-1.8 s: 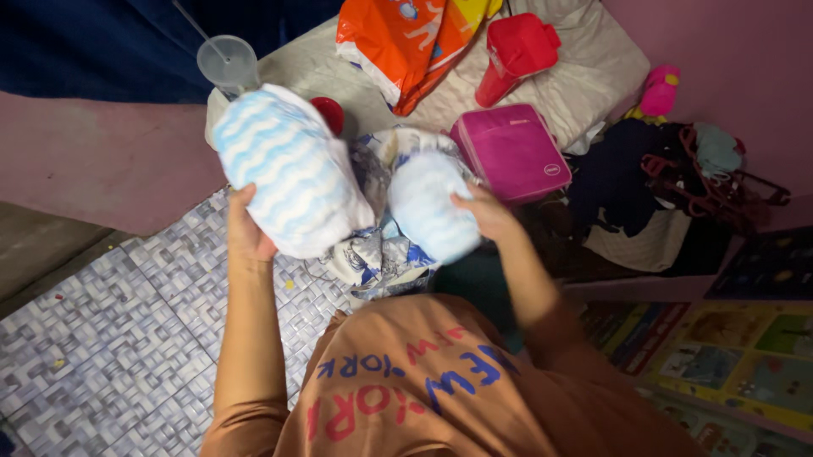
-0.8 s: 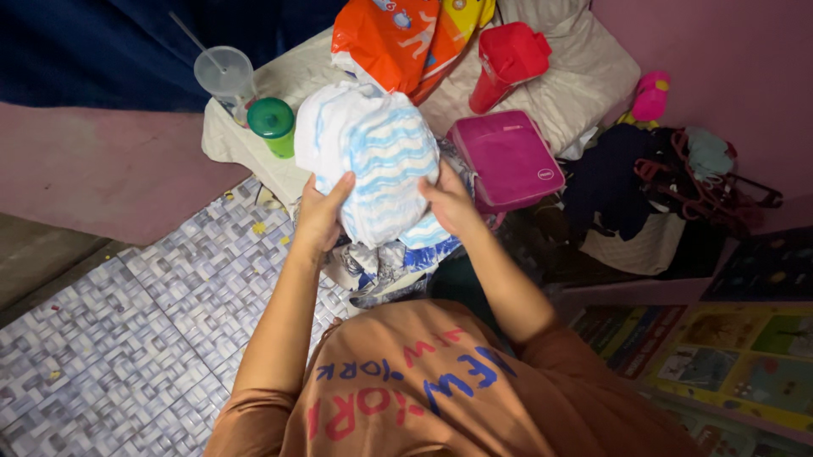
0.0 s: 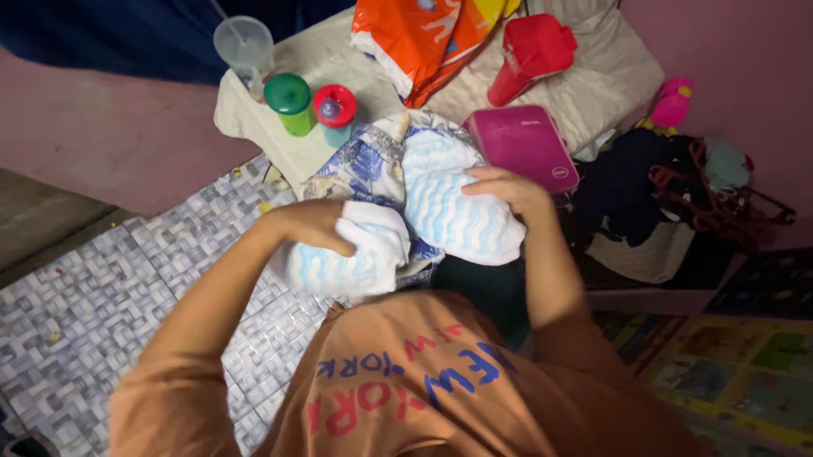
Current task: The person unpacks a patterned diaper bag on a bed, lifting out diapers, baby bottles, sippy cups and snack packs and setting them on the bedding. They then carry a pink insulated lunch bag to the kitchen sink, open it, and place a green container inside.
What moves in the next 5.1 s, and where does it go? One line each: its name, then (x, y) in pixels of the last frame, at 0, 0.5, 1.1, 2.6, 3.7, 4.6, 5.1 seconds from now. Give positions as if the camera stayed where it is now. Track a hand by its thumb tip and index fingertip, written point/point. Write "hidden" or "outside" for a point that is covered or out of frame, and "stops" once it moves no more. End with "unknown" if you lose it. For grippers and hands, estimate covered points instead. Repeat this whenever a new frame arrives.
stack of blue-striped white diapers: (346, 254) (347, 237) (337, 221) (314, 191) (295, 229) (419, 147) (420, 134)
blue-striped white diaper: (464, 213) (430, 179) (447, 219) stops
blue-striped white diaper: hidden hidden hidden hidden hidden (399, 178) (432, 170)
left hand: (346, 253)/(354, 228) (330, 218)/(335, 202) (308, 207)/(319, 196) (318, 180)/(299, 151) (242, 202)/(271, 187) (365, 161)/(359, 142) (350, 147)/(352, 146)
right hand: (467, 189)/(464, 175) (436, 154)/(429, 144) (382, 166)/(368, 163) (378, 169)/(379, 151) (377, 171)/(380, 144) (406, 167)/(424, 142) (456, 157)/(464, 130)

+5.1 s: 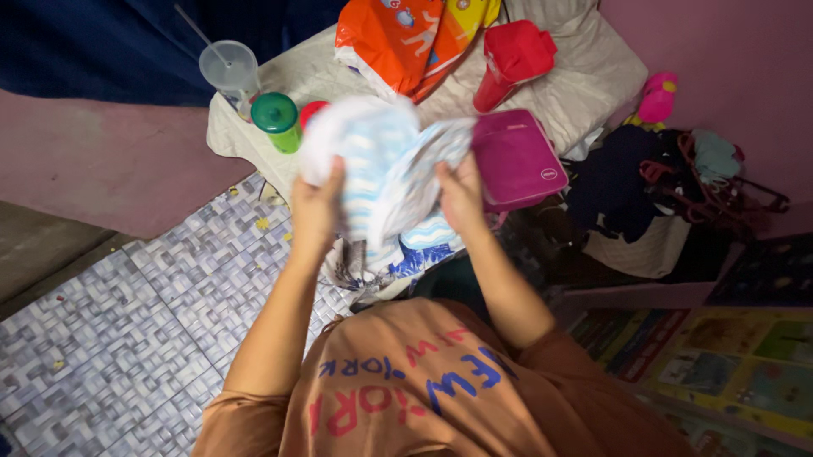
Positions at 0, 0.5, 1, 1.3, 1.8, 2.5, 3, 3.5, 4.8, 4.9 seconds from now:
stack of blue-striped white diapers: (356, 159) (302, 176) (421, 192) (439, 194) (408, 198) (394, 195) stops
blue-striped white diaper: (419, 178) (428, 205) hidden hidden hidden hidden hidden hidden hidden hidden
blue and white floral tote bag: (396, 251) (396, 251) (396, 251) (396, 251) (402, 189) (383, 208) (390, 207) (389, 219) (363, 210) (357, 215)
left hand: (333, 160)/(337, 159) (270, 159)/(277, 152) (398, 192)/(398, 177) (405, 188)/(400, 162) (375, 112)/(364, 125) (359, 279)/(361, 270) (356, 269)/(346, 262) (317, 212)/(318, 162) (320, 211)/(314, 175) (321, 209)/(312, 181)
right hand: (441, 163)/(448, 136) (434, 172)/(436, 158) (445, 159)/(454, 143) (445, 182)/(467, 142) (383, 207)/(394, 168) (482, 188)/(486, 178) (519, 151)/(527, 142) (393, 234)/(377, 184) (327, 136)/(326, 111) (319, 145)/(312, 90)

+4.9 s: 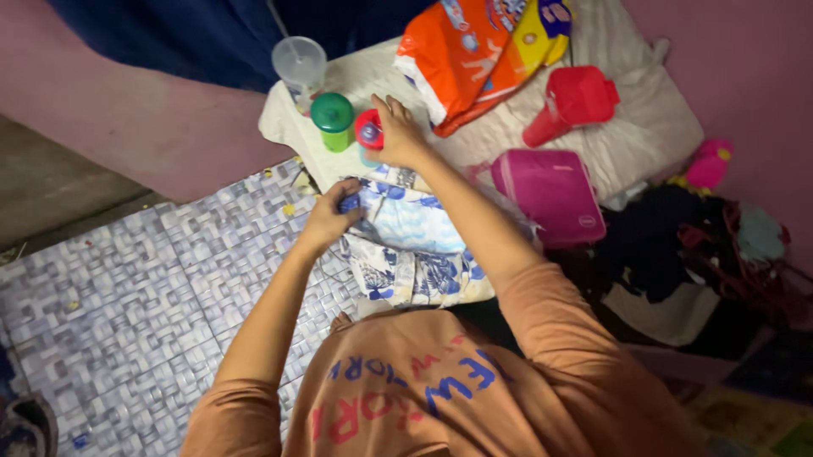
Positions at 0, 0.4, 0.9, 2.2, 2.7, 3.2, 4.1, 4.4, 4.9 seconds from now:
blue bottle with red lid: (370, 136) (390, 115) (435, 210) (452, 210) stops
green sippy cup: (333, 122) (333, 122) (333, 122) (346, 144) (410, 200) (424, 231) stops
clear cup with straw: (301, 72) (301, 72) (301, 72) (301, 72) (301, 72) (301, 72) (382, 163) (381, 218) (375, 226)
left hand: (361, 215)/(358, 186) (355, 217)/(345, 161) (357, 228)/(372, 156) (349, 218)/(357, 203) (341, 210)/(351, 166) (353, 216)/(360, 190) (347, 233)/(345, 186) (343, 217)/(349, 160) (344, 175)/(335, 159)
right hand: (371, 153)/(376, 101) (402, 113)/(408, 76) (426, 191)/(424, 182) (358, 126)/(357, 103) (400, 199)/(407, 166) (326, 104)/(335, 64) (390, 165)/(355, 113) (363, 231)/(372, 202) (363, 211)/(371, 165)

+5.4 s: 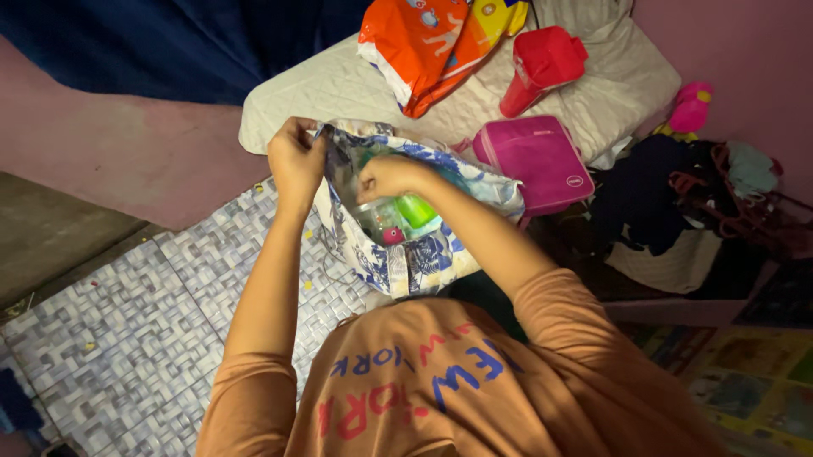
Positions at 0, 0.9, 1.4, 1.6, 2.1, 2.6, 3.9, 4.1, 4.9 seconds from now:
blue and white floral tote bag: (413, 213) (409, 216) (415, 206) (424, 214) (424, 215) (437, 216) (418, 210) (416, 216) (432, 221)
blue bottle with red lid: (451, 178) (451, 178) (451, 178) (451, 178) (451, 178) (451, 178) (404, 176) (389, 188) hidden
clear cup with straw: (381, 216) (365, 202) (408, 220) (406, 229) (411, 244) (421, 242) stops
red plastic tumbler: (542, 69) (542, 69) (542, 69) (542, 69) (542, 69) (542, 69) hidden hidden (538, 50)
left hand: (323, 135)/(316, 131) (325, 121)/(321, 132) (401, 235)/(394, 221) (419, 286)/(410, 269) (390, 284)/(392, 276) (376, 198)/(366, 179) (367, 123)/(361, 122) (373, 134)/(368, 131) (437, 156)/(454, 125)
right hand: (361, 200)/(363, 195) (351, 175)/(357, 169) (430, 204)/(429, 204) (441, 217)/(440, 214) (501, 240)/(488, 215) (436, 199)/(446, 174) (429, 200)/(410, 153) (397, 209)/(381, 167) (538, 73)/(545, 55)

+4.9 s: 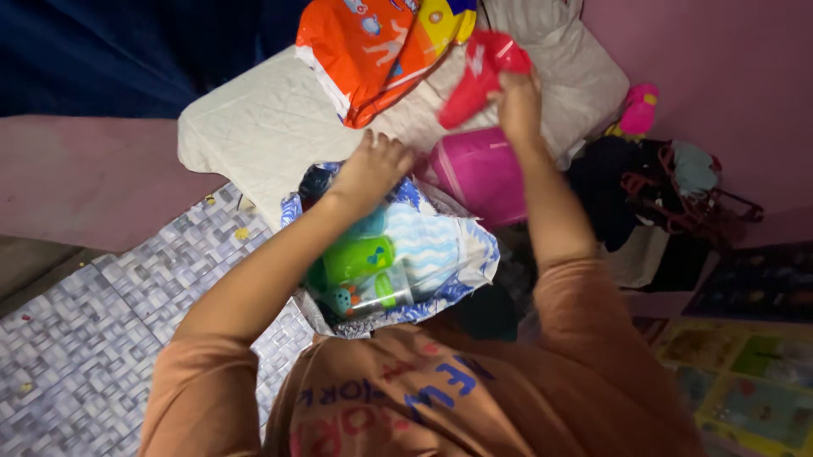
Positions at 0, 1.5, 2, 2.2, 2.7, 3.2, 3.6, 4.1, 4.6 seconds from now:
blue and white floral tote bag: (387, 251) (401, 246) (383, 240) (367, 227) (340, 211) (346, 247) (331, 221) (167, 243) (101, 369)
red plastic tumbler: (483, 79) (419, 231) (315, 249) stops
pink insulated lunch bag: (480, 174) (480, 174) (480, 174) (480, 174) (480, 174) (480, 174) (480, 174) (474, 180) (280, 193)
left hand: (386, 188)/(402, 155) (424, 150)/(422, 146) (302, 173)/(304, 161) (238, 105)/(229, 110) (128, 112)/(146, 131) (384, 142)/(389, 125) (244, 53)/(247, 75) outside outside
right hand: (488, 92)/(493, 75) (398, 202)/(392, 168) (477, 206)/(479, 190) (461, 144)/(463, 137) (403, 224)/(421, 165) (381, 122)/(373, 62) (503, 123)/(529, 100) (507, 194)/(510, 185) (367, 178)/(363, 151)

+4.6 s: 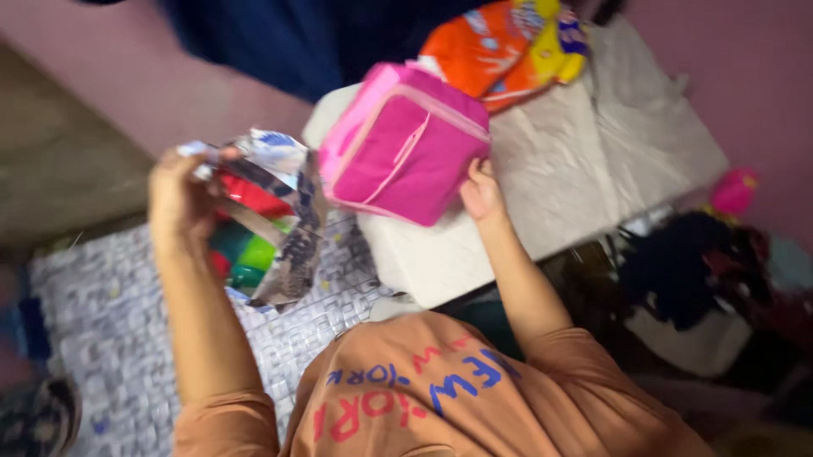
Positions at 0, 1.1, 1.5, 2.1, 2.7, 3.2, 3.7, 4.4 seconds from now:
blue and white floral tote bag: (254, 222) (85, 411) outside outside outside outside (150, 444) (183, 445)
pink insulated lunch bag: (406, 146) (154, 283) (182, 230) (133, 241) (62, 267) (61, 240) (58, 357) (121, 318)
left hand: (199, 149)/(202, 147) outside outside outside outside outside outside (34, 429)/(1, 431)
right hand: (470, 162)/(472, 141) (219, 232)/(196, 210) (234, 197)/(236, 189) (195, 206)/(177, 193) (144, 241)/(143, 227) (169, 232)/(165, 205) (184, 288)/(152, 295) (61, 305)/(47, 297)

